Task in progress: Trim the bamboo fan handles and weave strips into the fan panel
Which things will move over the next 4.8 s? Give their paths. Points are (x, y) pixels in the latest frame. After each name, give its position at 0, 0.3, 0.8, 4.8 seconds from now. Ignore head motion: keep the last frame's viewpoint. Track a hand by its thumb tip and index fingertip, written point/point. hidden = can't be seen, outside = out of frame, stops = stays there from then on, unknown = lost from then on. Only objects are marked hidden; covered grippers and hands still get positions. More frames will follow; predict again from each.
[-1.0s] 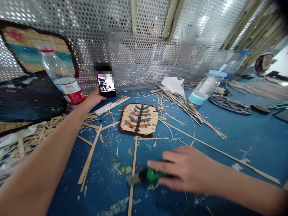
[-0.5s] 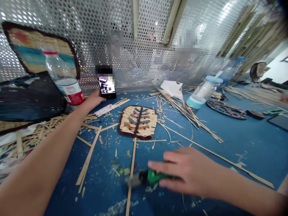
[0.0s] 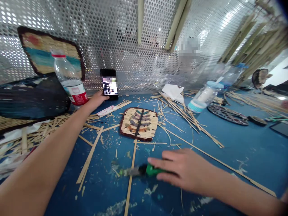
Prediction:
green and black utility knife: (152, 170) (153, 177) (157, 158) (159, 152)
right hand: (161, 180)/(149, 163) (161, 183)/(150, 166) (163, 174)/(152, 159) (189, 199)/(174, 184)

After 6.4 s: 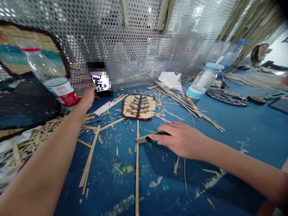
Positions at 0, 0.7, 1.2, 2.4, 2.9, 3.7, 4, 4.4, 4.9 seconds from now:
woven bamboo fan with painted leaf pattern: (139, 108) (139, 108) (139, 108) (139, 105) (138, 105) (142, 110) (142, 109) (143, 108) (148, 101)
green and black utility knife: (157, 137) (156, 139) (150, 141) (154, 159) (154, 159) (160, 138) (161, 156) (163, 140) (155, 150)
left hand: (99, 85)/(99, 86) (102, 88)/(102, 87) (103, 69)/(99, 67) (134, 209)/(142, 200) (128, 206)/outside outside outside/(137, 201) (122, 198)/(118, 205) (124, 167)/(124, 172)
right hand: (160, 150)/(149, 145) (159, 145)/(149, 140) (156, 148)/(146, 140) (156, 165)/(146, 157) (154, 162)/(147, 153) (159, 152)/(150, 143) (161, 157)/(148, 150) (163, 144)/(151, 135) (157, 156)/(145, 143)

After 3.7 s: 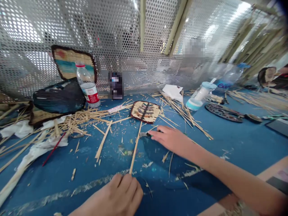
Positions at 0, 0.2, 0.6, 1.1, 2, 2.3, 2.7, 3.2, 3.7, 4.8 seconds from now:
woven bamboo fan with painted leaf pattern: (145, 113) (145, 112) (145, 111) (150, 106) (158, 96) (161, 92) (161, 94) (159, 95) (165, 91) (164, 94)
green and black utility knife: (156, 134) (154, 145) (157, 134) (150, 140) (154, 128) (156, 129) (162, 119) (164, 120) (154, 137) (158, 129)
left hand: (133, 197)/(136, 192) (130, 182)/(133, 174) (124, 166)/(121, 171) (128, 146)/(127, 151) (127, 148)/(127, 149) (126, 147)/(127, 148) (126, 148)/(127, 149) (127, 149)/(128, 149) (127, 149)/(129, 149) (127, 150)/(130, 152)
right hand: (153, 143)/(148, 137) (153, 145)/(146, 141) (156, 137)/(149, 131) (150, 143)/(144, 135) (157, 130)/(152, 123) (158, 129)/(153, 122) (161, 125)/(156, 118) (160, 127)/(155, 120) (158, 134)/(151, 126) (160, 130)/(154, 122)

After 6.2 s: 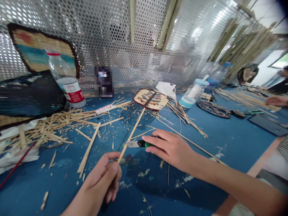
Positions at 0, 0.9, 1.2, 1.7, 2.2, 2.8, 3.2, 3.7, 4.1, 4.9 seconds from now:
woven bamboo fan with painted leaf pattern: (149, 101) (154, 101) (149, 100) (149, 99) (148, 94) (150, 93) (173, 82) (149, 94) (156, 92) (150, 95)
green and black utility knife: (149, 143) (154, 127) (152, 130) (147, 144) (156, 125) (153, 130) (155, 128) (152, 135) (153, 132) (156, 123)
left hand: (124, 161)/(121, 158) (122, 161)/(120, 162) (122, 159)/(120, 157) (120, 160)/(117, 160) (121, 161)/(120, 160) (120, 161)/(119, 161) (118, 165)/(118, 165) (118, 160)/(116, 163) (117, 164)/(118, 168) (117, 163)/(118, 165)
right hand: (149, 147)/(143, 138) (150, 140)/(145, 131) (150, 138)/(144, 131) (149, 147)/(142, 137) (152, 137)/(147, 128) (152, 137)/(146, 128) (153, 133)/(149, 125) (153, 138)/(147, 129) (152, 138)/(148, 128) (154, 133)/(150, 124)

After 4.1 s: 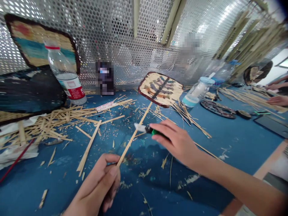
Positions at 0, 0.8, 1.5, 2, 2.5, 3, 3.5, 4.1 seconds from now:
woven bamboo fan with painted leaf pattern: (160, 90) (153, 93) (160, 86) (160, 98) (158, 98) (158, 96) (152, 101) (148, 105)
green and black utility knife: (155, 132) (158, 123) (154, 137) (162, 118) (155, 133) (155, 132) (152, 137) (156, 125)
left hand: (117, 165)/(118, 168) (118, 163)/(118, 165) (118, 159)/(117, 161) (119, 165)/(122, 168) (121, 164)/(123, 167) (121, 164)/(122, 168) (120, 162)/(121, 165) (118, 161)/(118, 160)
right hand: (154, 138)/(150, 127) (156, 132)/(152, 123) (155, 144)/(149, 133) (160, 127)/(156, 119) (156, 137)/(150, 128) (156, 134)/(150, 126) (152, 144)/(146, 134) (153, 134)/(149, 127)

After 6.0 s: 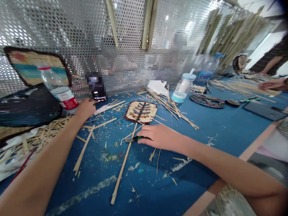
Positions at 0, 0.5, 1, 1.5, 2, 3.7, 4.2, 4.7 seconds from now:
green and black utility knife: (140, 138) (143, 132) (143, 131) (140, 137) (141, 146) (138, 138) (134, 160) (133, 160)
right hand: (139, 142)/(136, 138) (141, 134)/(139, 131) (141, 135)/(140, 131) (140, 140)/(138, 136) (139, 146)/(140, 143) (135, 148)/(140, 145) (131, 162)/(137, 153) (129, 170)/(135, 158)

